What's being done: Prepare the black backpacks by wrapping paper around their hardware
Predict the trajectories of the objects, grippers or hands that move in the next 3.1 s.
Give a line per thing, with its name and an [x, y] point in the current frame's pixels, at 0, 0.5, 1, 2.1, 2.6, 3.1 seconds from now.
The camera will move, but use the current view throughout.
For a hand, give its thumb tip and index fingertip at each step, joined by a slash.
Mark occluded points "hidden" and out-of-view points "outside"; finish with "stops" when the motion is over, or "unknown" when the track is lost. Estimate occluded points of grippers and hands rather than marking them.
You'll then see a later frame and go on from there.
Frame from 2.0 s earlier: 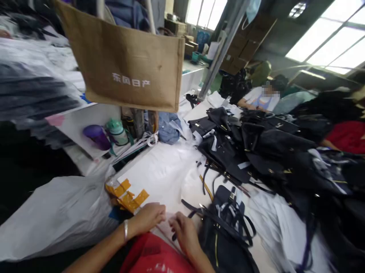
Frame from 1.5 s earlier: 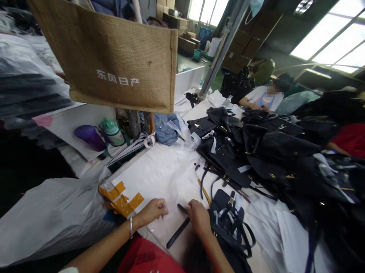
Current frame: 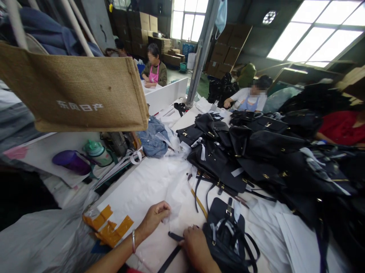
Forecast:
black backpack with gold zipper: [221, 244] [223, 251] [225, 252] hidden [216, 256] [217, 255]
clear plastic strap sleeve: [174, 201] [174, 204] [176, 205] hidden [179, 207] [200, 190]
left hand: [170, 212]/[170, 212] [170, 213]/[172, 215] [173, 214]/[175, 219] unknown
right hand: [185, 238]/[184, 235] [195, 223]/[193, 225] [195, 228]/[193, 228] unknown

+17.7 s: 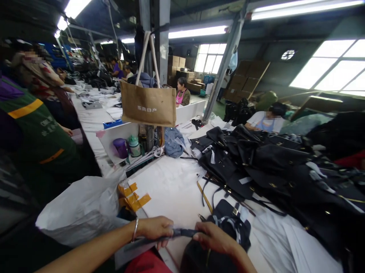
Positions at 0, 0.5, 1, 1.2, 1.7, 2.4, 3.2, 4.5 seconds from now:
black backpack with gold zipper: [220, 244] [225, 224] [229, 211] [219, 234] [218, 233] [227, 239] [222, 246] [224, 261]
clear plastic strap sleeve: [157, 237] [157, 227] [169, 218] [175, 208] [185, 204] [196, 203] [195, 207] [200, 202]
clear plastic strap sleeve: [145, 245] [145, 233] [162, 224] [166, 215] [175, 212] [189, 209] [188, 216] [202, 218]
left hand: [176, 233]/[171, 239] [186, 222]/[179, 232] [199, 211]/[192, 217] [204, 206]/[195, 212] [217, 199]/[212, 204] [223, 209]/[216, 212] [219, 210]/[216, 214] [228, 224]/[224, 227]
right hand: [197, 236]/[199, 241] [203, 225]/[206, 233] [206, 211]/[205, 213] [213, 209]/[210, 203] [223, 202]/[221, 204] [231, 209]/[228, 211] [227, 214]/[224, 214] [232, 219]/[229, 219]

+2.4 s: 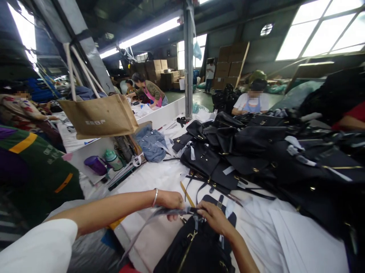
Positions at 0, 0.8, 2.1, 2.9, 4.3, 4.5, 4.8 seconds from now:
black backpack with gold zipper: [200, 244] [199, 252] [202, 269] [204, 257] hidden [199, 232] [201, 252]
clear plastic strap sleeve: [157, 212] [171, 211] [180, 207] [170, 191] hidden [159, 190] [176, 188]
clear plastic strap sleeve: [147, 221] [152, 228] [170, 226] [174, 229] hidden [184, 231] [184, 233]
left hand: [188, 212]/[181, 217] [192, 212]/[186, 218] [206, 224]/[201, 229] [207, 221]/[204, 229] unknown
right hand: [197, 209]/[196, 212] [201, 215]/[199, 215] [209, 218]/[207, 219] [216, 223]/[214, 224] unknown

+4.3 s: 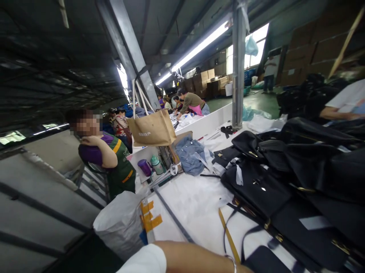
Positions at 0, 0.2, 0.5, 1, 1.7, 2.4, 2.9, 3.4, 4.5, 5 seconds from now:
black backpack with gold zipper: hidden outside outside outside outside outside outside outside outside [253, 264]
clear plastic strap sleeve: hidden [184, 221] [205, 231] [197, 230] [188, 224] [155, 224] [155, 224] hidden hidden hidden
clear plastic strap sleeve: hidden outside outside outside outside outside outside outside outside [268, 268]

